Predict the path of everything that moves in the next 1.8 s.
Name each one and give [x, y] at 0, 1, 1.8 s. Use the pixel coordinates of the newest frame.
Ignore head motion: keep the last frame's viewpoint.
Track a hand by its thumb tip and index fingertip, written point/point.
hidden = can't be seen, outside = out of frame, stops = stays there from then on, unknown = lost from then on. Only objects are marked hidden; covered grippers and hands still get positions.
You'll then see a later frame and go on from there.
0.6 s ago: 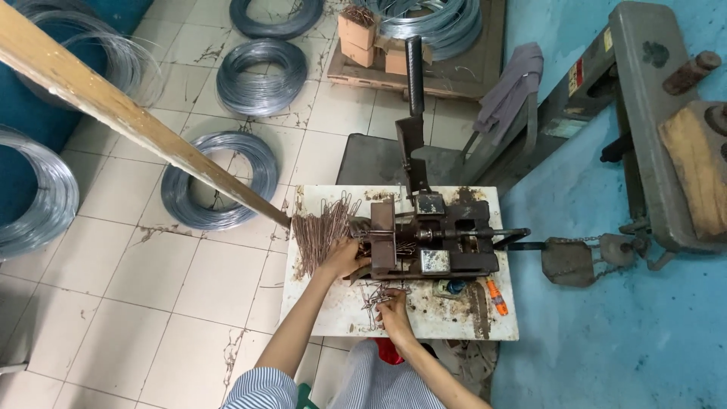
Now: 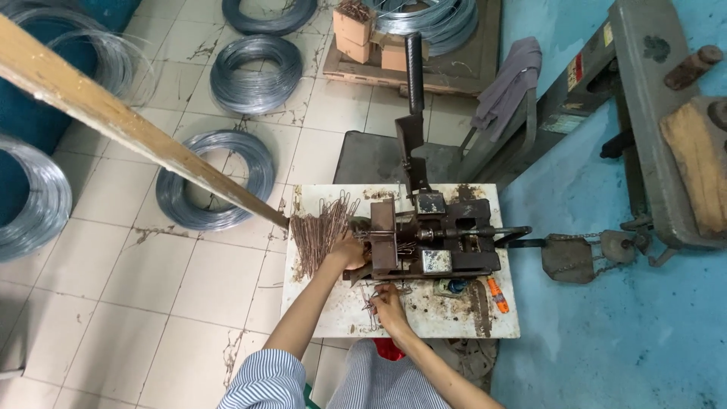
few bent wire pieces: hidden [353, 272] [371, 292]
left hand: [360, 262]/[355, 262] [349, 286]/[349, 287] [371, 303]/[368, 288]
right hand: [375, 298]/[375, 290] [356, 295]/[359, 283] [394, 304]/[403, 288]

